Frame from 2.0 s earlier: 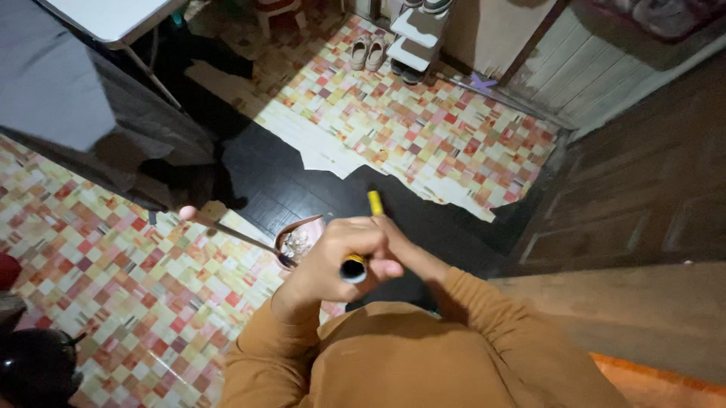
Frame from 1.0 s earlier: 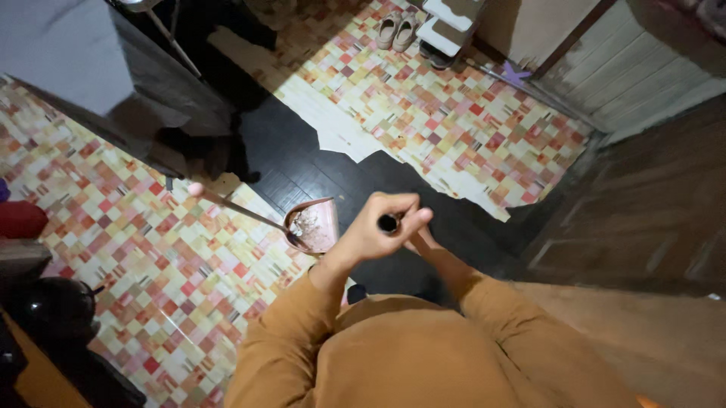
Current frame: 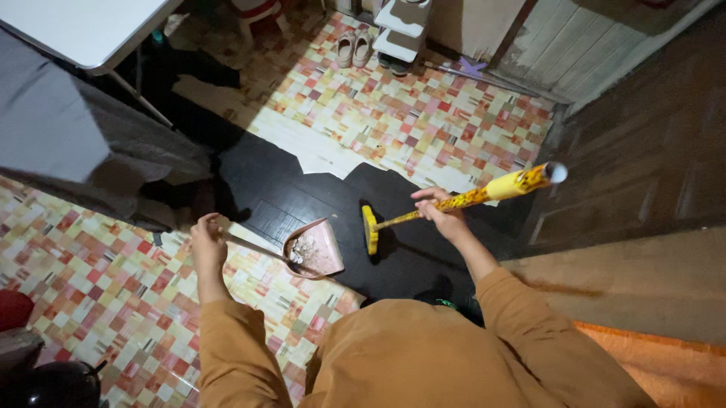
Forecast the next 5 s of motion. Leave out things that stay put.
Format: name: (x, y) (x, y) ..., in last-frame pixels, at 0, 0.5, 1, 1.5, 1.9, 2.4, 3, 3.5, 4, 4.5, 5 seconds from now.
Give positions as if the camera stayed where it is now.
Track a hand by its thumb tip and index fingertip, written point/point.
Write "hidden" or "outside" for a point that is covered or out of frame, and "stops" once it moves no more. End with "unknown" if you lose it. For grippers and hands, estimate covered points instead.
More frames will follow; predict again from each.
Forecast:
yellow broom with leopard-print handle: (448, 204) (544, 165) (594, 143) (617, 136) (638, 107) (659, 60) (562, 104) (566, 140) (622, 142) (538, 125) (550, 141)
pink long-handled dustpan: (310, 249) (347, 231) (418, 183) (442, 164) (430, 179) (439, 180) (480, 165) stops
left hand: (220, 228)/(216, 210) (275, 189)/(268, 178) (333, 170)/(326, 161) (358, 147)/(353, 137) (352, 164)/(346, 150) (330, 174)/(324, 162) (395, 116)/(377, 97) (609, 123)/(602, 110) (681, 142)/(669, 120) (616, 101)/(610, 95) (576, 141)/(578, 130)
right hand: (423, 203)/(418, 196) (520, 161)/(524, 153) (566, 137)/(570, 129) (590, 130)/(594, 123) (610, 106)/(615, 99) (628, 62)/(632, 54) (545, 115)/(539, 111) (524, 152)/(511, 149) (534, 176)/(524, 170) (524, 146)/(524, 148) (522, 155)/(519, 153)

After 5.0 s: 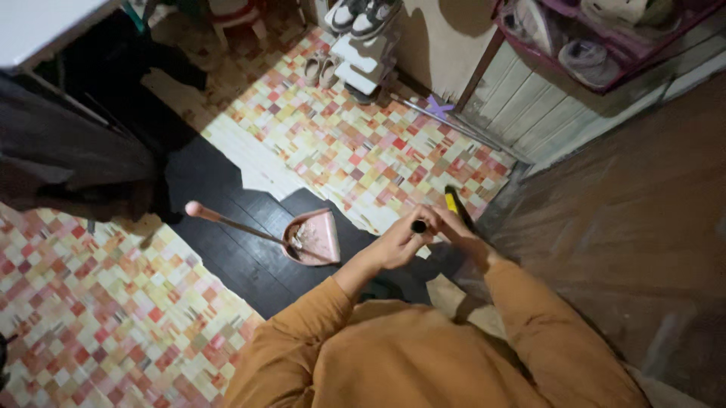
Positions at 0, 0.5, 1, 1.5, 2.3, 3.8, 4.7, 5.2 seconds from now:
yellow broom with leopard-print handle: (433, 220) (435, 227) (389, 232) (389, 238) (399, 208) (398, 257) (383, 233) (382, 249)
left hand: (430, 236)/(433, 225) (452, 248)/(444, 228) (401, 260)/(391, 248) (382, 222)/(371, 239) (442, 224)/(418, 212) (437, 257)/(415, 264) (396, 218)/(387, 235) (475, 269)/(455, 267)
right hand: (423, 222)/(423, 219) (418, 225)/(402, 210) (405, 205)/(398, 216) (390, 239)/(380, 232) (372, 213)/(372, 201) (377, 222)/(371, 217) (385, 224)/(380, 221) (366, 243)/(360, 238)

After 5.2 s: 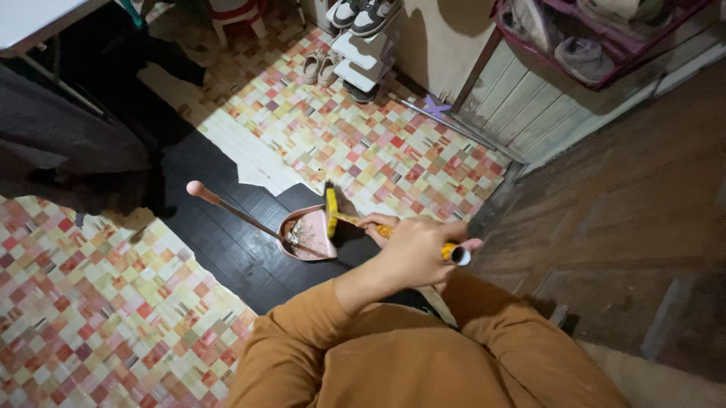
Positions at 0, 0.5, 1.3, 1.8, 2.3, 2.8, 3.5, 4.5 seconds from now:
yellow broom with leopard-print handle: (386, 230) (408, 215) (404, 221) (392, 212) (385, 215) (406, 229) (395, 222) (395, 221)
left hand: (479, 244)/(459, 243) (383, 202)/(384, 218) (443, 209)/(423, 220) (378, 197)/(373, 218) (396, 194)/(384, 214) (440, 235)/(425, 229) (388, 203)/(382, 221) (382, 211)/(379, 227)
right hand: (369, 227)/(362, 223) (407, 211)/(403, 206) (374, 224)/(366, 220) (388, 207)/(383, 204) (386, 214)/(382, 219) (372, 228)/(364, 228) (391, 223)/(388, 222) (390, 217)/(385, 213)

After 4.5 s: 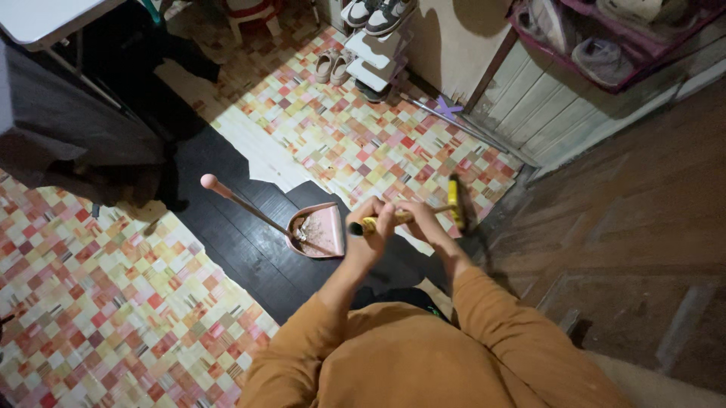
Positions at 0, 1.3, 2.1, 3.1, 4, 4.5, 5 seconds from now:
yellow broom with leopard-print handle: (402, 216) (391, 215) (387, 227) (408, 218) (365, 216) (413, 220) (398, 227)
left hand: (390, 205)/(386, 221) (384, 204)/(373, 223) (417, 215)/(402, 230) (409, 211)/(400, 224) (398, 215)/(376, 220) (403, 217)/(394, 230) (406, 218)/(394, 231)
right hand: (397, 213)/(392, 209) (386, 216)/(382, 212) (371, 220)/(370, 223) (406, 214)/(397, 219) (342, 208)/(358, 212) (413, 221)/(407, 219) (394, 227)/(395, 229)

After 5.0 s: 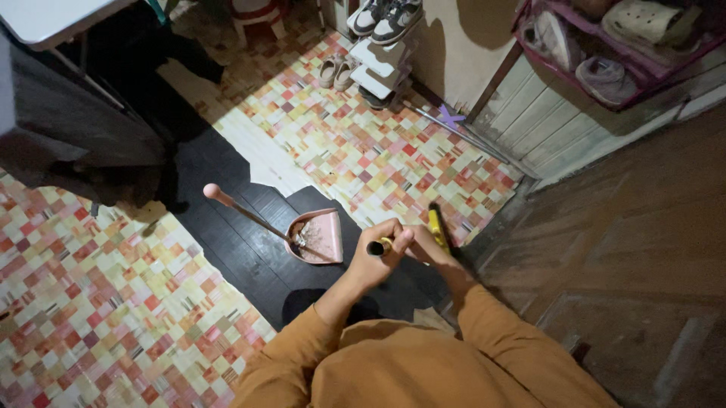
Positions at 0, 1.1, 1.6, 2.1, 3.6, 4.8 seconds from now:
yellow broom with leopard-print handle: (399, 240) (416, 231) (386, 218) (386, 230) (397, 241) (394, 232)
left hand: (409, 234)/(397, 247) (406, 220)/(400, 233) (412, 201)/(399, 218) (423, 237)/(397, 233) (443, 259)/(416, 260) (437, 230)/(408, 237)
right hand: (395, 239)/(396, 240) (409, 218)/(403, 223) (379, 215)/(381, 213) (388, 216)/(377, 210) (394, 219)/(385, 223) (441, 237)/(418, 245)

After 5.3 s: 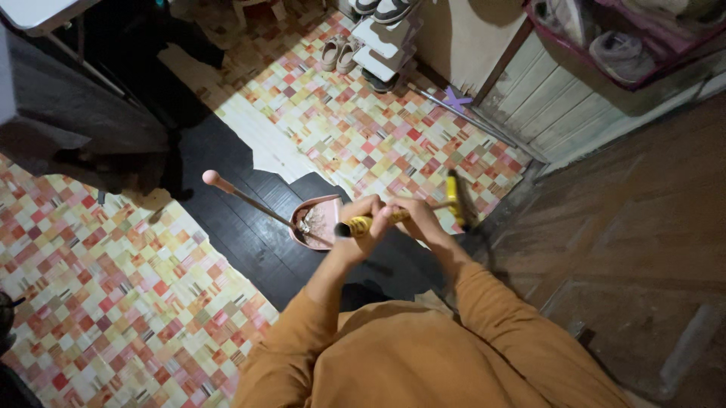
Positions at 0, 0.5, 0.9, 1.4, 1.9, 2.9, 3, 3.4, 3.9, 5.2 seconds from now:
yellow broom with leopard-print handle: (397, 215) (410, 231) (402, 211) (388, 198) (416, 225) (383, 224) (400, 217) (415, 231) (425, 237) (385, 239)
left hand: (391, 212)/(377, 226) (408, 225)/(395, 235) (443, 207)/(421, 215) (412, 195)/(392, 207) (425, 223)/(413, 231) (399, 216)/(385, 229) (403, 212)/(393, 224) (421, 226)/(410, 236) (460, 240)/(445, 234) (400, 235)/(383, 243)
right hand: (386, 212)/(387, 215) (401, 225)/(401, 225) (390, 199)/(377, 199) (395, 188)/(398, 195) (412, 218)/(415, 218) (393, 196)/(391, 199) (403, 201)/(403, 205) (410, 224)/(413, 225) (381, 218)/(373, 226) (381, 237)/(385, 232)

